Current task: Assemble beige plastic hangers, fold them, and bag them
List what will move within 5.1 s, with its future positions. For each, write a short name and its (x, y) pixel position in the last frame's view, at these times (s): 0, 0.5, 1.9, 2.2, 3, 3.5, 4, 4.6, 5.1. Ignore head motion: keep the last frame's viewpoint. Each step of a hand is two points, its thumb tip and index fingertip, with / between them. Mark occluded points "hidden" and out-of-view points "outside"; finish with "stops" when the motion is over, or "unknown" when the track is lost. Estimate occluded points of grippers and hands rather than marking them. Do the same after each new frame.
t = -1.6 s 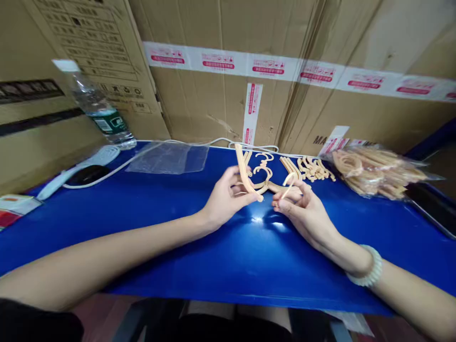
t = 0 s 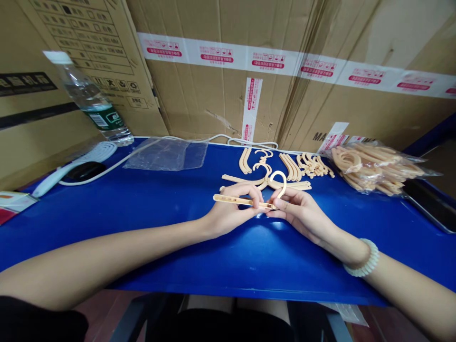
beige plastic hanger arm: (241, 200) (242, 198) (242, 181) (241, 179) (242, 179) (243, 181) (236, 170) (246, 192) (251, 198)
beige plastic hanger hook: (281, 181) (285, 184) (271, 178) (269, 176) (264, 185) (260, 190) (266, 163) (274, 171) (270, 176)
beige plastic hanger arm: (286, 164) (286, 164) (291, 163) (292, 176) (288, 176) (288, 183) (299, 185) (294, 195) (292, 200)
left hand: (265, 206)/(255, 210) (267, 209)/(257, 209) (266, 202)/(254, 187) (265, 200)/(253, 186) (265, 204)/(255, 187) (267, 207)/(256, 194) (260, 189)/(249, 180) (239, 185)/(234, 181) (251, 197)/(252, 181)
right hand: (272, 202)/(274, 201) (270, 205)/(274, 203) (303, 159)/(298, 160) (317, 162)/(313, 163) (272, 202)/(272, 198) (270, 207)/(274, 203) (285, 191)/(291, 185) (306, 195)/(310, 193) (299, 202)/(295, 184)

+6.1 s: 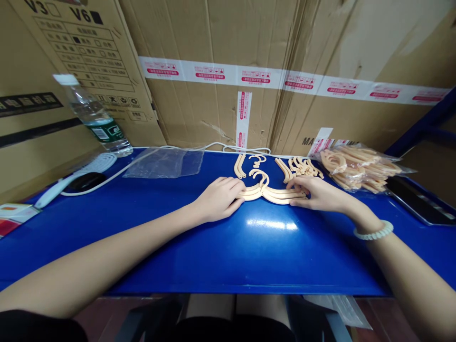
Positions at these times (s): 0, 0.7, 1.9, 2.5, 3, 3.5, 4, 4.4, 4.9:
beige plastic hanger arm: (248, 198) (245, 194) (238, 198) (237, 199) (239, 198) stops
left hand: (244, 198)/(244, 195) (239, 194)/(243, 191) (221, 182)/(230, 179) (220, 183)/(230, 180) (243, 199)/(243, 195) (233, 193)/(238, 193) (232, 192)/(237, 192) (229, 183)/(230, 183) (229, 178)/(228, 178)
right hand: (290, 201)/(288, 193) (288, 197)/(289, 192) (293, 199)/(299, 193) (291, 201)/(303, 197) (291, 200)/(303, 199) (293, 199)/(302, 195) (292, 194)/(303, 193) (296, 177)/(308, 184) (297, 179)/(308, 185)

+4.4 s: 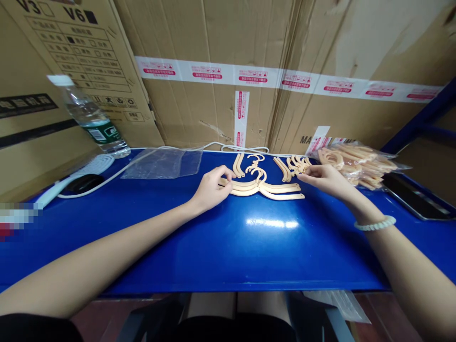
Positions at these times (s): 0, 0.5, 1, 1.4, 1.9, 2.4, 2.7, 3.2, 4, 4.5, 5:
beige plastic hanger arm: (235, 165) (235, 165) (235, 165) (235, 165) (237, 166) (237, 165) (242, 160) (242, 179) (230, 194) (232, 197) (231, 189)
beige plastic hanger hook: (256, 157) (256, 157) (256, 157) (256, 157) (259, 153) (262, 149) (270, 158) (264, 180) (265, 181) (267, 182) (270, 182)
left hand: (229, 183)/(229, 182) (229, 177)/(227, 178) (229, 173)/(227, 174) (226, 165)/(228, 165) (233, 171)/(240, 173) (237, 164)/(238, 167) (241, 169)/(244, 169) (249, 199)/(246, 182) (250, 202)/(241, 204) (252, 207)/(244, 209) (254, 204)/(245, 200)
right hand: (294, 176)/(307, 182) (296, 177)/(307, 183) (298, 175)/(308, 183) (294, 167)/(295, 170) (265, 158)/(257, 157) (264, 147)/(263, 150) (276, 153)/(271, 156) (271, 182)/(266, 180) (259, 197)/(257, 197) (257, 200)/(262, 201) (257, 200)/(262, 199)

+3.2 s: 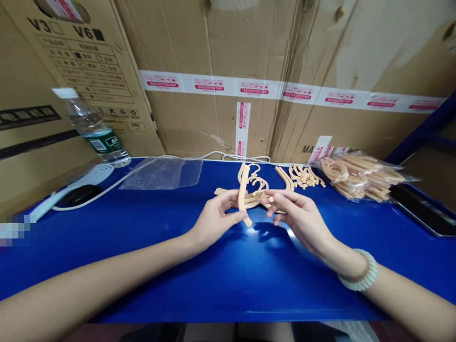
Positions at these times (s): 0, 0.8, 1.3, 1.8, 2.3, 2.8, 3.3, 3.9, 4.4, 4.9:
beige plastic hanger arm: (242, 193) (230, 209) (232, 212) (231, 203) (235, 198) (233, 198) (230, 199) (222, 195) (223, 196) (226, 197)
beige plastic hanger hook: (265, 196) (266, 196) (268, 198) (272, 198) (258, 200) (248, 197) (270, 200) (259, 197) (246, 189) (244, 199)
beige plastic hanger arm: (284, 178) (284, 178) (284, 178) (284, 178) (284, 178) (283, 177) (287, 174) (278, 165) (276, 193) (275, 193)
left hand: (250, 214)/(246, 195) (250, 218)/(241, 220) (253, 223)/(244, 226) (255, 219)/(245, 216) (259, 224)/(249, 208) (257, 218)/(248, 211) (255, 213)/(251, 209) (250, 207)/(246, 200) (255, 215)/(254, 208) (258, 220)/(250, 216)
right hand: (273, 196)/(267, 194) (260, 213)/(258, 212) (258, 217)/(263, 216) (258, 216)/(263, 214) (256, 218)/(260, 218) (289, 187)/(283, 189) (291, 170)/(290, 171) (276, 191)/(279, 186) (258, 214)/(257, 207) (257, 217)/(257, 211)

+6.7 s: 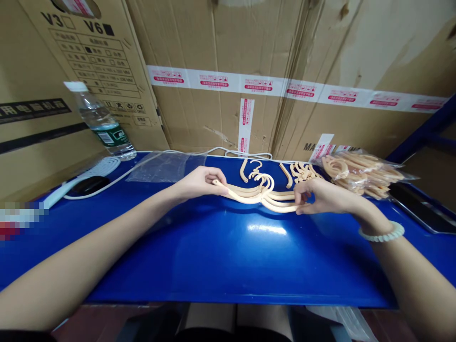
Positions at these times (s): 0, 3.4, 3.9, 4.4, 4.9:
beige plastic hanger arm: (242, 170) (242, 170) (245, 169) (243, 169) (238, 161)
left hand: (230, 192)/(226, 187) (218, 132)/(212, 138) (238, 176)/(245, 179) (242, 177)/(244, 180) (244, 160)/(247, 161)
right hand: (296, 210)/(299, 208) (300, 171)/(301, 175) (298, 171)/(296, 174) (266, 166)/(256, 166) (260, 168)/(255, 169)

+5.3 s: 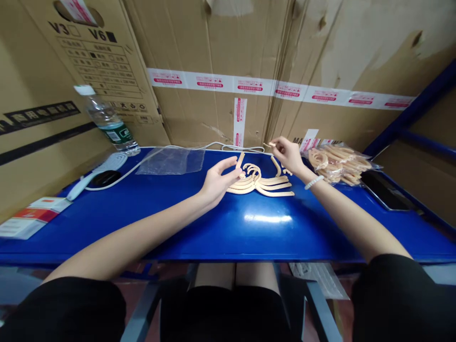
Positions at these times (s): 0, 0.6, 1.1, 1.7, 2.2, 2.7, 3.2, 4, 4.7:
beige plastic hanger arm: (239, 165) (234, 186) (227, 188) (229, 195) (228, 193) (229, 185) (227, 183) (228, 181) (232, 187)
beige plastic hanger hook: (271, 145) (260, 166) (261, 166) (258, 170) (258, 172) (256, 171) (249, 169) (247, 169) (248, 183)
beige plastic hanger arm: (277, 166) (277, 166) (277, 166) (277, 166) (277, 166) (277, 166) (275, 164) (264, 166) (265, 178)
left hand: (244, 170)/(239, 160) (251, 190)/(244, 189) (248, 191)/(241, 190) (249, 194)/(241, 196) (249, 194)/(242, 193) (252, 195)/(243, 189) (250, 191)/(239, 187) (249, 190)/(237, 183) (251, 202)/(240, 190)
right hand: (271, 148)/(268, 148) (260, 182)/(264, 178) (258, 185)/(257, 184) (254, 188)/(258, 191) (251, 188)/(256, 191) (251, 187)/(253, 192) (279, 172)/(273, 174) (262, 179)/(266, 175) (253, 193)/(253, 192)

